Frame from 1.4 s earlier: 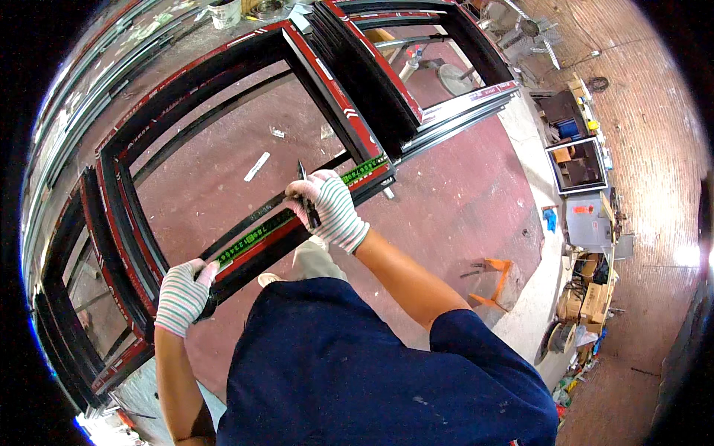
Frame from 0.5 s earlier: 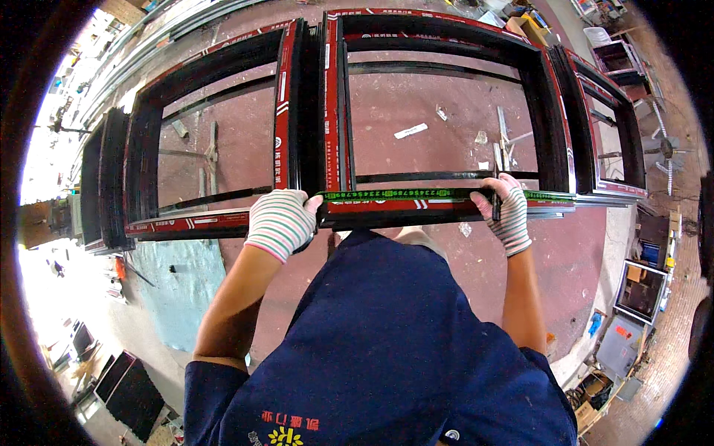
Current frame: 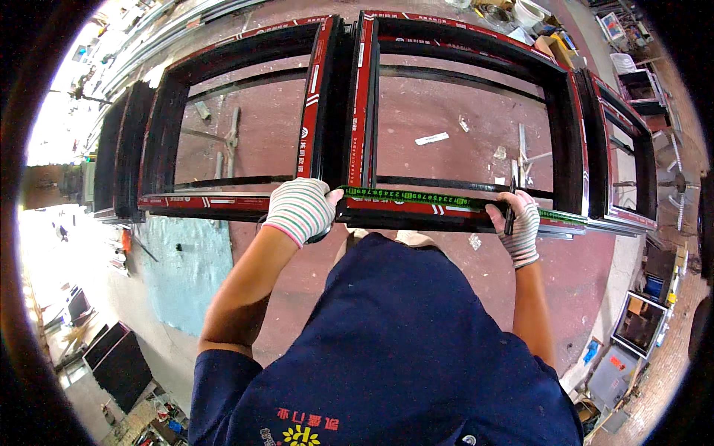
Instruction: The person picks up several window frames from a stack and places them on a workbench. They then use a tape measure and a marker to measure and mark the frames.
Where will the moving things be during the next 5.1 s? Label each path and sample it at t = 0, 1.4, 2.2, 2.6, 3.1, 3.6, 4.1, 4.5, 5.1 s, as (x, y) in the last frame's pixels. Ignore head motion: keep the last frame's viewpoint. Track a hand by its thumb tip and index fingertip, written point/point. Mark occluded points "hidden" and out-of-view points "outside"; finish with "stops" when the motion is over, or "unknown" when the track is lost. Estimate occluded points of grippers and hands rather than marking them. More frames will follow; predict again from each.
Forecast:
green tape measure with black case: (320, 232) (316, 232) (314, 231) (313, 234) (319, 234) (300, 232) stops
black marker pen: (511, 209) (510, 208) (508, 207) (507, 208) (533, 211) (543, 238) (520, 229) stops
left hand: (340, 189)/(321, 203) (337, 196)/(315, 205) (337, 195)/(316, 202) (335, 196)/(313, 204) (329, 194)/(304, 201) (322, 192)/(301, 200) (321, 188)/(301, 199) stops
right hand: (490, 205)/(502, 197) (488, 207)/(500, 198) (488, 207)/(500, 197) (487, 207)/(500, 197) (522, 203)/(528, 195) (530, 229)/(534, 218) (505, 224)/(509, 215) stops

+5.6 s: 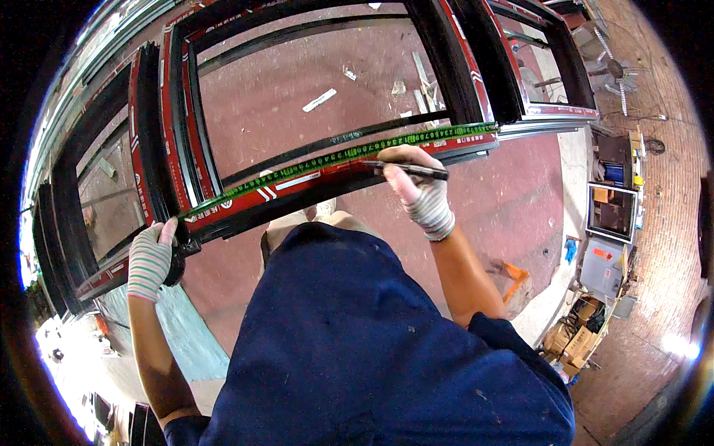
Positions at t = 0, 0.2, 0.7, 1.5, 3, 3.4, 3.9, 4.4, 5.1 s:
green tape measure with black case: (174, 269) (160, 297) (290, 221) (514, 177) (499, 170) (374, 175) (252, 236) (249, 236) (242, 224)
black marker pen: (409, 168) (460, 188) (343, 198) (517, 168) (502, 176) (376, 169) (349, 161) (349, 132) (358, 112)
black window frame with red tape: (318, 90) (318, 90) (318, 90) (318, 90) (318, 90) (318, 90) (326, 76) (321, 56) (317, 50)
left hand: (170, 222)/(167, 241) (177, 259)/(175, 274) (260, 171)/(289, 190) (210, 220)/(235, 219) (179, 209)/(200, 206) (281, 161)/(295, 161) (217, 195)/(238, 206) (219, 197)/(237, 205) (214, 187)/(233, 190)
right hand: (387, 170)/(383, 157) (446, 164)/(451, 138) (300, 217)/(318, 160) (511, 172)/(515, 161) (480, 167)/(492, 155) (346, 184)/(364, 163) (337, 199)/(339, 158) (333, 165)/(338, 128) (341, 144)/(345, 107)

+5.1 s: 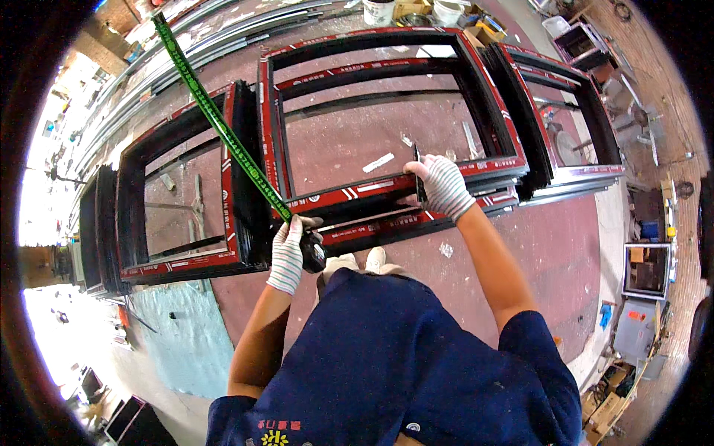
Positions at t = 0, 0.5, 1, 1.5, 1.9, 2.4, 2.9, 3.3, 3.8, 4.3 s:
green tape measure with black case: (312, 252) (288, 295) (291, 294) (298, 282) (306, 267) (306, 270) (307, 271) (306, 271) (305, 272) (299, 300)
black marker pen: (418, 174) (482, 220) (478, 230) (476, 229) (495, 223) (443, 205) (440, 204) (440, 204) (446, 202) (445, 210)
black window frame with red tape: (385, 117) (387, 132) stops
left hand: (294, 216)/(309, 223) (301, 263)/(309, 271) (316, 270)/(305, 280) (328, 250)/(313, 259) (329, 245)/(313, 257) (328, 244)/(311, 258) (328, 245)/(312, 255) (328, 245)/(311, 255) (329, 247)/(311, 257) (332, 280)/(318, 282)
right hand: (404, 199)/(409, 169) (467, 208)/(465, 194) (479, 212)/(473, 221) (484, 208)/(481, 215) (501, 207)/(477, 215) (428, 212)/(426, 208) (425, 212)/(423, 208) (424, 210)/(423, 206) (431, 205)/(429, 205) (428, 216)/(426, 212)

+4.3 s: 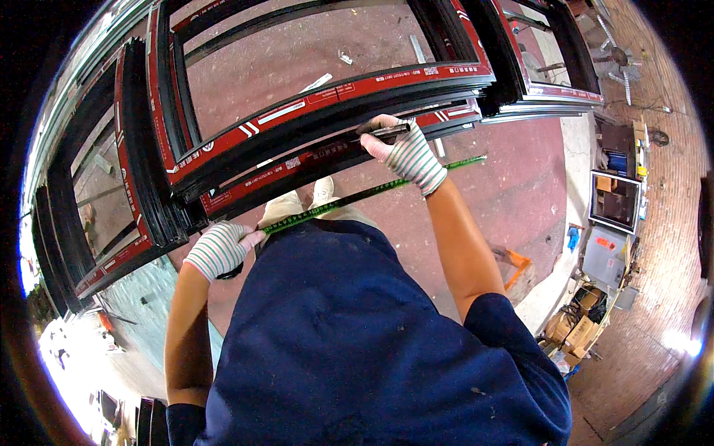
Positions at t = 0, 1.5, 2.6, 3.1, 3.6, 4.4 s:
green tape measure with black case: (230, 269) (253, 235) (495, 144) (485, 125) (478, 124) (382, 177)
black marker pen: (385, 132) (517, 237) (492, 143) (484, 134) (476, 126) (393, 157)
left hand: (260, 236)/(248, 241) (269, 203)/(273, 225) (226, 201)/(252, 196) (233, 192)/(258, 198) (228, 191)/(255, 203) (218, 168)/(261, 161)
right hand: (363, 142)/(361, 136) (467, 210)/(511, 168) (488, 147)/(497, 136) (479, 130)/(489, 116) (468, 125)/(479, 117) (358, 187)/(379, 159)

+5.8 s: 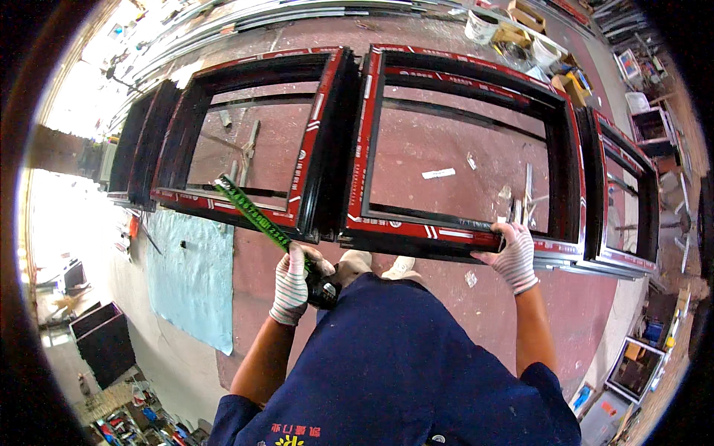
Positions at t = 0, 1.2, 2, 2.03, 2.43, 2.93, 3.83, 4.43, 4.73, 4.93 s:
green tape measure with black case: (321, 291) (162, 269) (164, 217) (165, 217) (177, 221) (154, 212) (161, 213) (145, 211) stops
black marker pen: (505, 232) (302, 262) (328, 241) (327, 241) (341, 244) (361, 248) (368, 249) (196, 209) (95, 196) (93, 207)
black window frame with red tape: (466, 151) (438, 149) stops
left hand: (293, 244)/(316, 258) (187, 258)/(186, 261) (186, 205)/(186, 208) (187, 204)/(187, 207) (180, 204)/(182, 205) (155, 197)/(155, 199) stops
right hand: (477, 254)/(496, 228) (285, 247)/(299, 247) (317, 225)/(325, 228) (318, 225)/(325, 229) (333, 230)/(342, 235) (354, 230)/(366, 237) (360, 232)/(375, 234) (196, 201)/(200, 193) (82, 227)/(96, 199) (73, 242)/(82, 215)

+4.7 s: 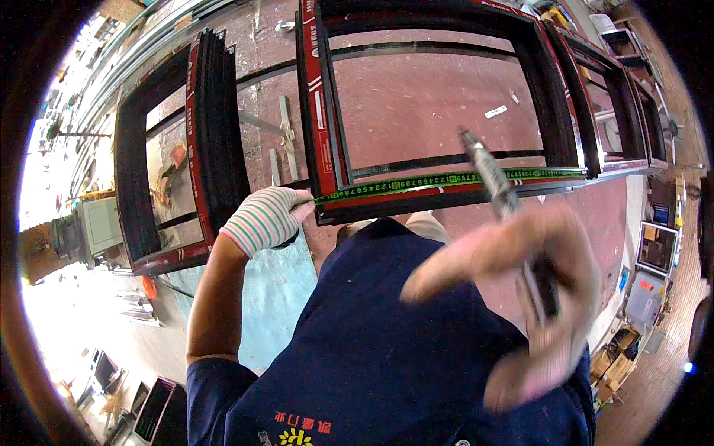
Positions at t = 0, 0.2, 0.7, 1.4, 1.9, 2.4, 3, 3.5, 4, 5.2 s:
green tape measure with black case: (286, 237) (284, 239) (284, 243) (283, 234) (285, 233) (288, 240) (288, 239) (290, 237) (291, 235) (276, 250)
black marker pen: (508, 217) (495, 275) (551, 128) (541, 155) (553, 158) (527, 197) (519, 194) (519, 193) (519, 196) (578, 202)
left hand: (308, 204)/(306, 200) (310, 207)/(307, 203) (310, 209)/(307, 207) (311, 203)/(302, 208) (308, 198)/(295, 208) (293, 199)/(288, 206) (294, 198)/(288, 204) (295, 194)/(288, 203) (296, 192)/(286, 207) (299, 220)/(290, 230)
right hand: (517, 386)/(501, 230) outside/(476, 367) (594, 189)/(555, 122) (534, 154)/(537, 142) (562, 166)/(554, 149) (511, 194)/(514, 183) (503, 194)/(505, 182) (502, 193)/(505, 182) (502, 196)/(504, 184) (568, 185)/(568, 165)

